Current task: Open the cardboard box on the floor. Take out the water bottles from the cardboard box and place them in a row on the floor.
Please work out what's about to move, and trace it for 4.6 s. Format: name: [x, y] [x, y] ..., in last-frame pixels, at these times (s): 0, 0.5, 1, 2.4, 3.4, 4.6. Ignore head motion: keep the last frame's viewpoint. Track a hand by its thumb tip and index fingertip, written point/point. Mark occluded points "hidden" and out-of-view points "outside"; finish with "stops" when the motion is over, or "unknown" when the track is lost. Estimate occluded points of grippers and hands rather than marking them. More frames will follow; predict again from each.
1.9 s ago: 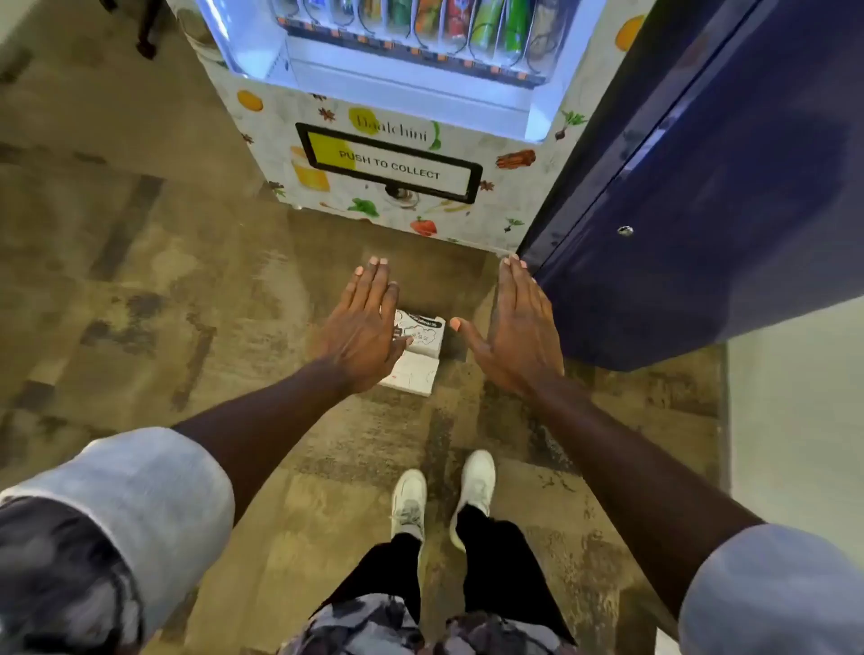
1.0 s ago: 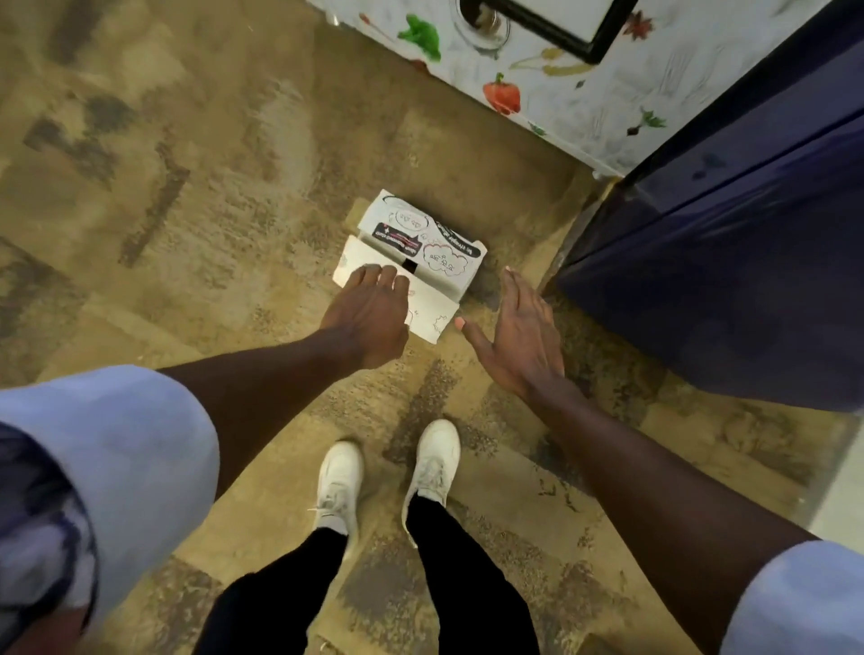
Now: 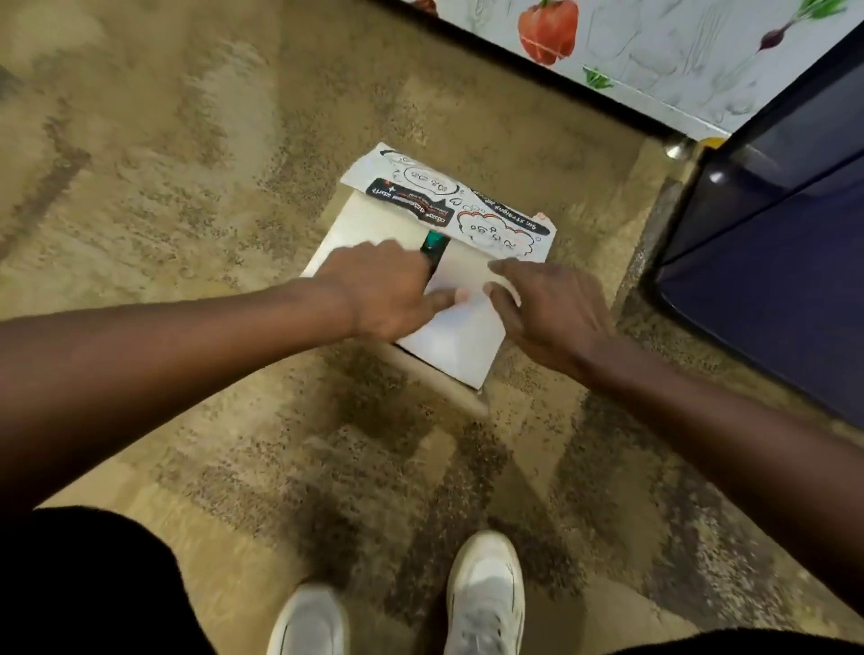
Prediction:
cardboard box: [432, 267] [416, 288] [409, 286] [419, 286] [416, 279] [415, 277]
water bottle with teal cap: hidden hidden hidden [504, 259] [507, 257] [549, 303]
left hand: [466, 289]/[400, 300] [419, 328]/[384, 310] [400, 292]/[380, 241] [382, 255]/[324, 229] [464, 409]/[493, 391] [458, 408]/[492, 394]
right hand: [496, 282]/[499, 263] [463, 238]/[501, 188] [438, 263]/[440, 246] [496, 326]/[511, 275] [507, 247]/[514, 243] [562, 295]/[571, 271]

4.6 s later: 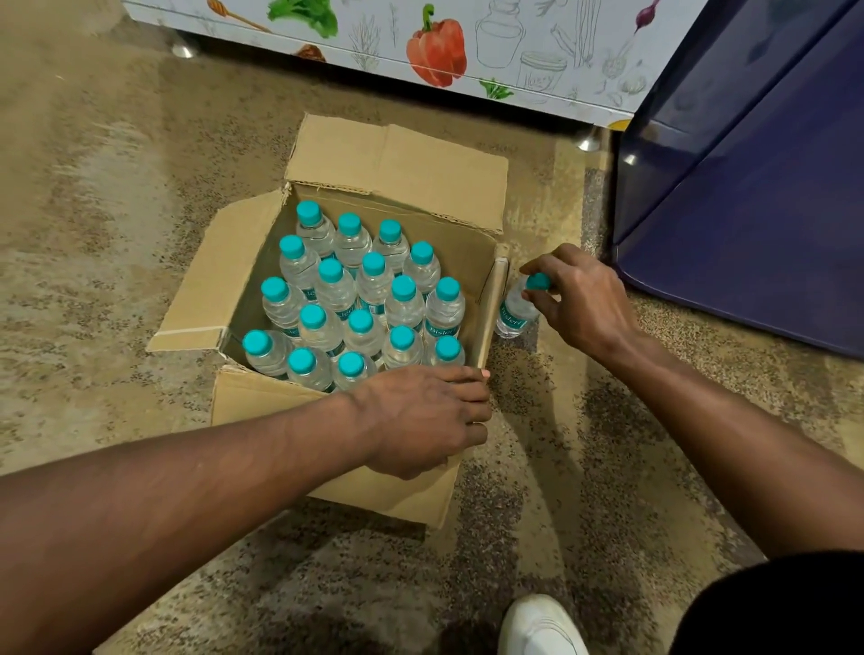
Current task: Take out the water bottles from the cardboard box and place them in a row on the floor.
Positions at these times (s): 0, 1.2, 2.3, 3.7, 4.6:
water bottle with teal cap: [444, 311] [569, 291] hidden [499, 366] [499, 366]
water bottle with teal cap: [445, 357] [445, 357] [443, 356] [556, 327] [546, 352]
water bottle with teal cap: [402, 351] [402, 351] [402, 351] [402, 351] [457, 303]
right hand: [530, 294]/[532, 267] [598, 259]/[611, 226] [438, 356]/[431, 323] [565, 309]/[584, 255] [491, 280]/[489, 245]

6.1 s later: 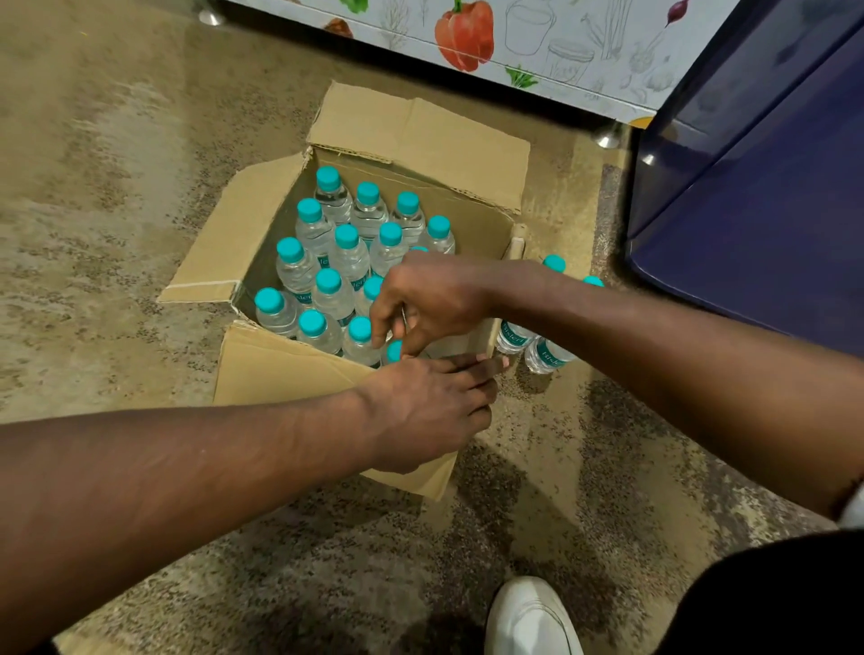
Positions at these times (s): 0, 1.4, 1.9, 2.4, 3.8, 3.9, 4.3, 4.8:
water bottle with teal cap: [396, 352] [516, 350] stops
water bottle with teal cap: hidden hidden [450, 374] [500, 323] [553, 377] stops
water bottle with teal cap: [437, 240] [437, 240] [437, 240] [437, 240] [437, 240] [437, 240] [437, 248] [554, 228]
left hand: [445, 422]/[486, 397] [440, 429]/[500, 394] [385, 465]/[418, 350] [385, 449]/[419, 352] [439, 465]/[482, 357] [439, 464]/[497, 356] [424, 470]/[496, 382] [426, 460]/[500, 390]
right hand: [408, 353]/[377, 340] [524, 344]/[523, 317] [455, 372]/[453, 343] [541, 326]/[552, 287] [519, 261]/[527, 239] [485, 246]/[482, 227] [438, 248]/[425, 223] [604, 216]/[614, 170]

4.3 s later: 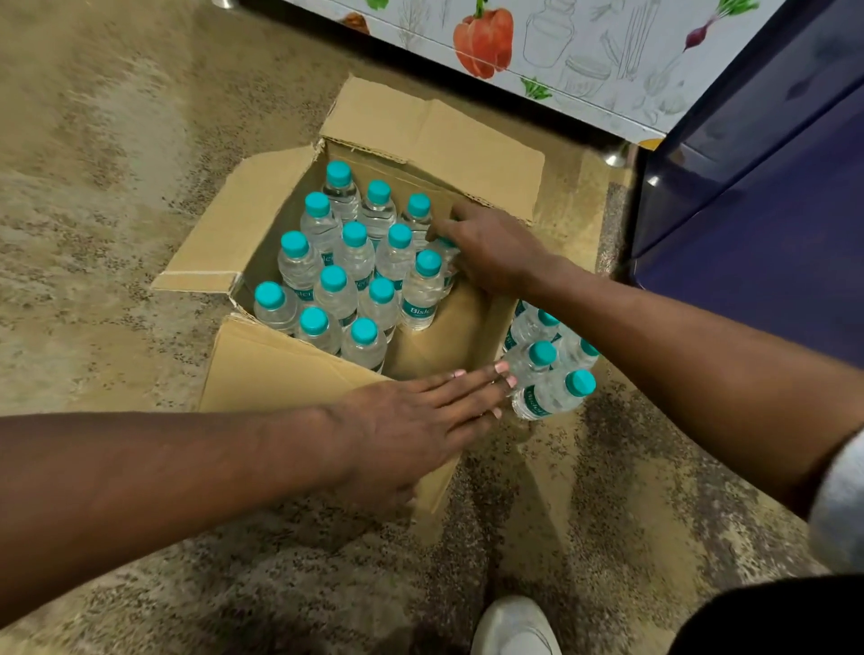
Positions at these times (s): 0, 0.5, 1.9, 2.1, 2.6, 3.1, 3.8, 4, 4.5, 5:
water bottle with teal cap: [444, 254] [578, 242] [509, 405] stops
water bottle with teal cap: [423, 290] [423, 290] [423, 290] [417, 297] [612, 242] [572, 445] [541, 437] stops
water bottle with teal cap: [381, 307] [381, 307] [381, 307] [381, 307] [381, 307] [381, 307] [381, 307] [381, 307] [388, 309] [604, 186]
left hand: [420, 483]/[500, 396] [422, 472]/[504, 404] [382, 472]/[497, 407] [382, 472]/[498, 405] [381, 465]/[500, 404] [376, 462]/[498, 407] [383, 467]/[494, 411] [383, 467]/[489, 412] [380, 473]/[491, 409] [382, 463]/[496, 404]
right hand: [446, 253]/[434, 227] [632, 234]/[643, 188] [451, 288]/[439, 240] [418, 291]/[403, 260] [655, 234]/[670, 194] [599, 464]/[599, 428] [546, 436]/[566, 390] [508, 327]/[513, 301] [389, 306]/[374, 280] [647, 149]/[665, 120]

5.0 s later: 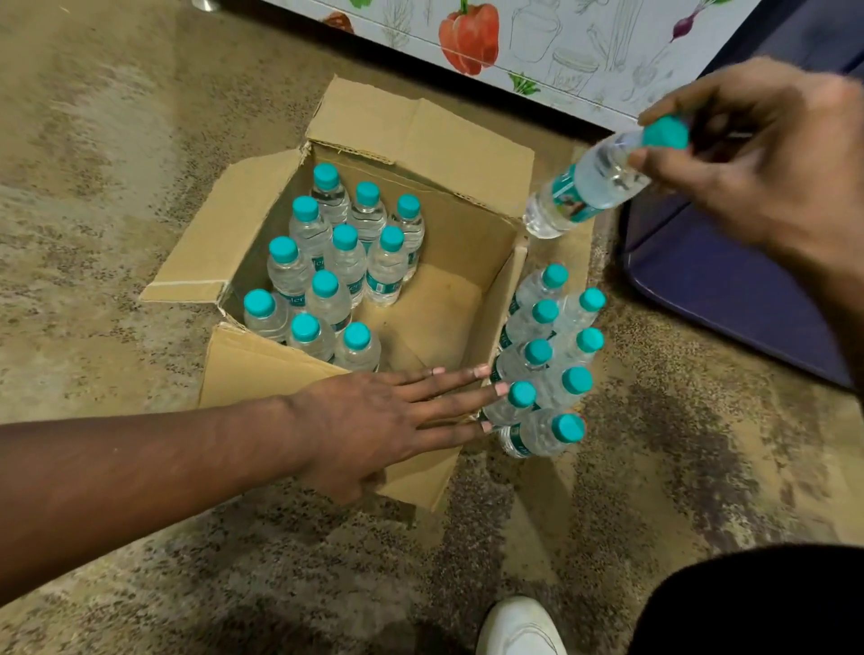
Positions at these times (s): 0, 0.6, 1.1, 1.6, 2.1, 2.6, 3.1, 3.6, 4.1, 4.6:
water bottle with teal cap: [594, 182] [549, 259] [553, 258] stops
water bottle with teal cap: [387, 266] [387, 266] [387, 266] [414, 250] [660, 176] [595, 273] stops
water bottle with teal cap: [408, 227] [408, 227] [408, 227] [408, 227] [408, 227] [408, 227] [408, 227] [402, 246] [597, 172] [676, 336]
right hand: [636, 144]/[654, 113] [559, 255]/[565, 230] [431, 226]/[416, 189] [435, 230]/[426, 203] [673, 141]/[692, 106] [600, 268]/[608, 247] [548, 203]/[539, 183] [401, 233]/[396, 202] [627, 141]/[648, 111] [700, 312]/[716, 287]

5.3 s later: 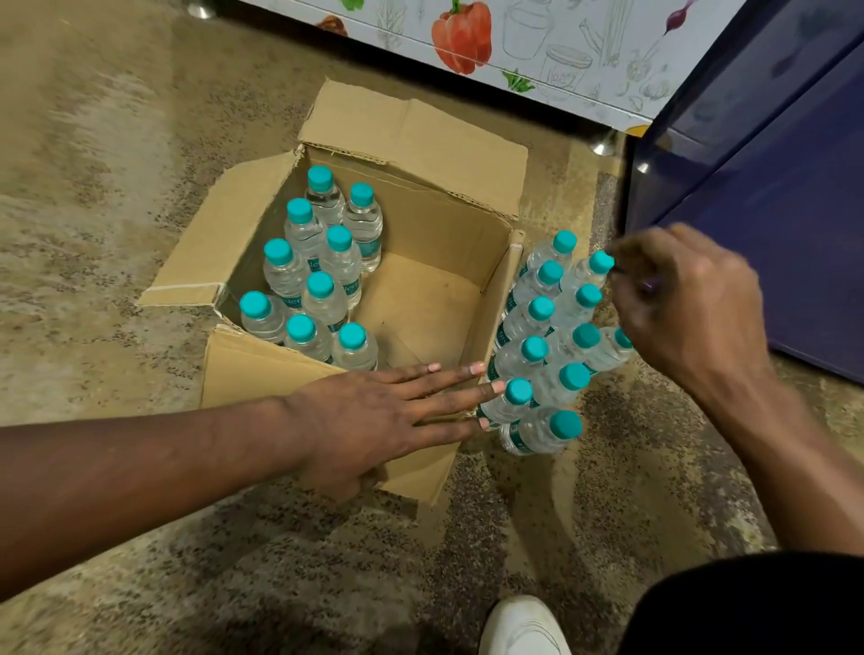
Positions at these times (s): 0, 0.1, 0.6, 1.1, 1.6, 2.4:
water bottle with teal cap: [355, 350] [355, 350] [347, 353] [564, 215] [638, 378] [588, 399]
left hand: [375, 466]/[489, 403] [378, 469]/[489, 402] [383, 471]/[481, 421] [377, 474]/[491, 407] [379, 473]/[492, 406] [371, 472]/[484, 412]
right hand: [620, 275]/[617, 245] [541, 239]/[534, 218] [351, 353]/[329, 325] [638, 190]/[647, 147] [674, 372]/[677, 341] [403, 289]/[377, 259]

